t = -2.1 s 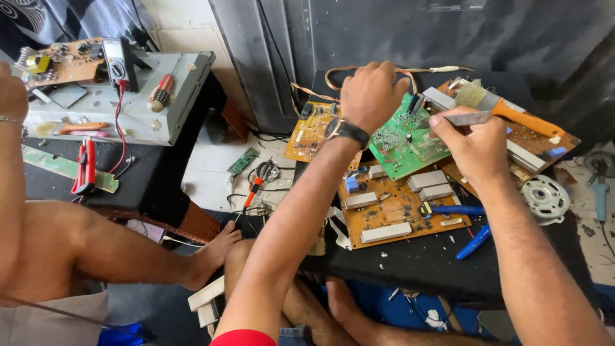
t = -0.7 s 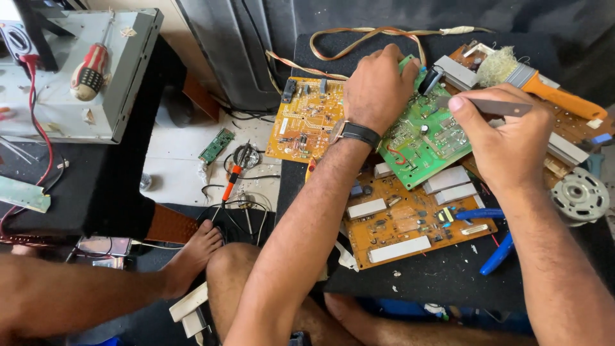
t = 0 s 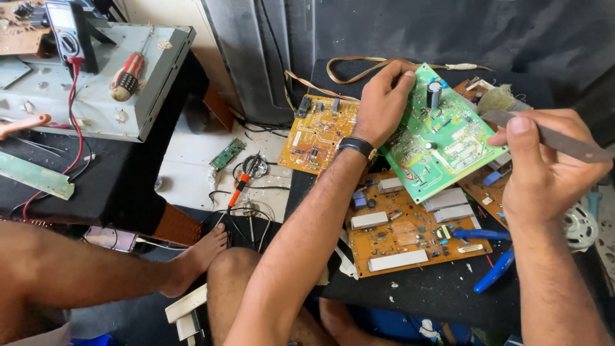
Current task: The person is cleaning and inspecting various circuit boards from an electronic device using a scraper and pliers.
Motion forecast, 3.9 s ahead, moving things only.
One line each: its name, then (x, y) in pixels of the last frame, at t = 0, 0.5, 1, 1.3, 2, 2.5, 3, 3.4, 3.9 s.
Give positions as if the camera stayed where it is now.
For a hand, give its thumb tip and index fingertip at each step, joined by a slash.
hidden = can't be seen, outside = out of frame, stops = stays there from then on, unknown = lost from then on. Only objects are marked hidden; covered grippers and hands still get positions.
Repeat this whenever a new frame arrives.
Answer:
flat metal scraper blade: (548, 136) (552, 128) (552, 128) (551, 127) (548, 129) (545, 129) (539, 132) (536, 132) (534, 133)
left hand: (410, 77)/(418, 77) (413, 108)/(424, 80) (415, 116)/(423, 75) (414, 114)/(423, 75) (412, 114)/(423, 77) (407, 98)/(419, 78) (412, 97)/(417, 84) (410, 97)/(416, 83) (414, 90)/(410, 85)
right hand: (514, 121)/(513, 125) (522, 112)/(522, 121) (522, 115)/(523, 120) (523, 115)/(523, 120) (516, 114)/(518, 121) (511, 116)/(514, 122) (506, 119)/(510, 126) (504, 119)/(509, 126) (501, 122)/(504, 128)

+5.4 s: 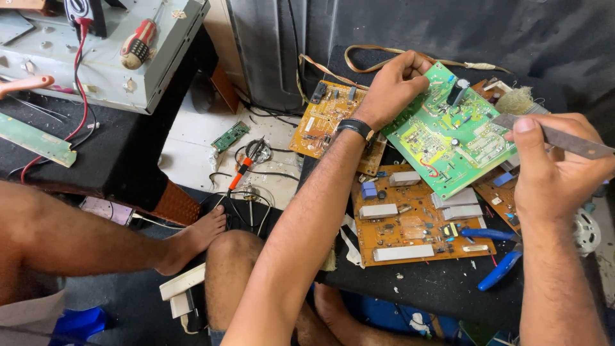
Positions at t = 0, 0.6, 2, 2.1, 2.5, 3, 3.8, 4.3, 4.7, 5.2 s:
light green circuit board: (452, 132) (450, 131) (455, 103) (452, 103) (454, 108) (452, 110) (447, 119) (458, 119) stops
flat metal scraper blade: (552, 136) (549, 136) (568, 135) (564, 134) (570, 130) (573, 131) (560, 134) (557, 126) stops
left hand: (423, 83)/(429, 76) (425, 83)/(428, 76) (421, 56)/(419, 57) (416, 53)/(415, 55) (421, 46)/(411, 71) (415, 44)/(404, 76) (396, 32)/(413, 68) (434, 51)/(417, 74) (459, 80)/(433, 68) (449, 83)/(435, 71)
right hand: (519, 122)/(521, 128) (517, 121)/(519, 128) (538, 121)/(537, 120) (533, 120)/(533, 118) (541, 117)/(541, 118) (546, 116)/(545, 115) (531, 124)/(528, 122) (532, 116)/(532, 113) stops

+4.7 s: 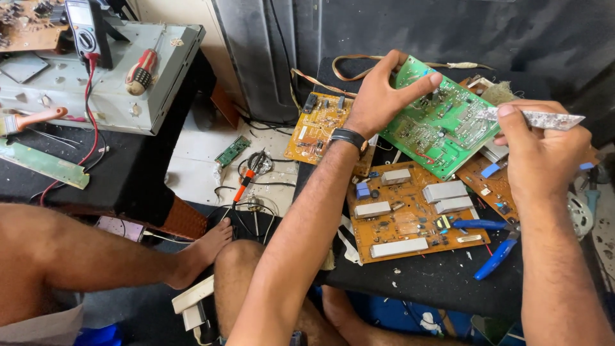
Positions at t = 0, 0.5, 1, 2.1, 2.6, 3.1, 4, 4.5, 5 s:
light green circuit board: (437, 117) (438, 119) (448, 120) (464, 127) (460, 128) (459, 128) (421, 98) (415, 105) (415, 105)
left hand: (434, 82)/(412, 72) (427, 85)/(414, 74) (432, 82)/(418, 65) (437, 142)/(447, 66) (435, 138)/(444, 70) (450, 116)/(445, 75) (337, 19)/(349, 54) (432, 91)/(417, 60) (402, 183)/(403, 167)
right hand: (507, 111)/(508, 110) (505, 112)/(508, 109) (510, 113)/(512, 109) (510, 115)/(514, 109) (506, 114)/(512, 108) (506, 113)/(510, 110) (532, 103)/(520, 121) (535, 102)/(518, 116) (530, 101)/(508, 117)

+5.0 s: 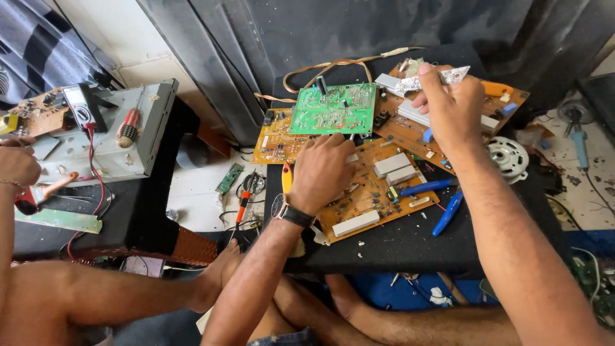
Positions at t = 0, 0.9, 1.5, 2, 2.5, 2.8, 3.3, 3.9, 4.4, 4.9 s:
flat metal scraper blade: (432, 80) (460, 70) (440, 72) (424, 80) (416, 98) (403, 103) (409, 101) (402, 104) (407, 102) (398, 119)
orange circuit board with dark green underside: (370, 190) (370, 87) (357, 115) (352, 120) (368, 135) (375, 138) (383, 137) (351, 130) (357, 137) (353, 139)
left hand: (351, 166)/(349, 152) (334, 87)/(322, 81) (219, 125)/(230, 124) (122, 121)/(148, 120) (47, 158)/(54, 172) (38, 159)/(48, 163) (28, 163)/(35, 149) (318, 94)/(323, 80) (323, 102)/(312, 85) (345, 110)/(327, 91)
right hand: (426, 69)/(420, 86) (440, 61)/(432, 83) (433, 65)/(423, 73) (416, 74)/(409, 79) (416, 84)/(393, 88) (400, 99)/(390, 101) (407, 96)/(400, 95) (397, 94)/(387, 106) (395, 99)/(388, 103) (384, 123)/(392, 126)

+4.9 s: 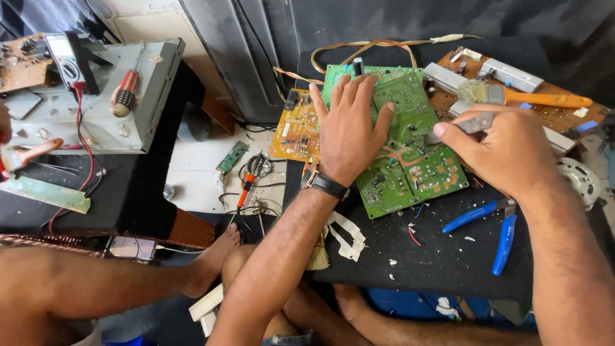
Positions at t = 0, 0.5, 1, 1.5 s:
flat metal scraper blade: (461, 128) (458, 156) (460, 153) (451, 166)
left hand: (391, 106)/(372, 78) (410, 121)/(388, 83) (411, 119)/(388, 83) (409, 128)/(391, 90)
right hand: (443, 130)/(450, 134) (437, 160)/(435, 162) (435, 159)/(433, 160) (432, 171)/(432, 175)

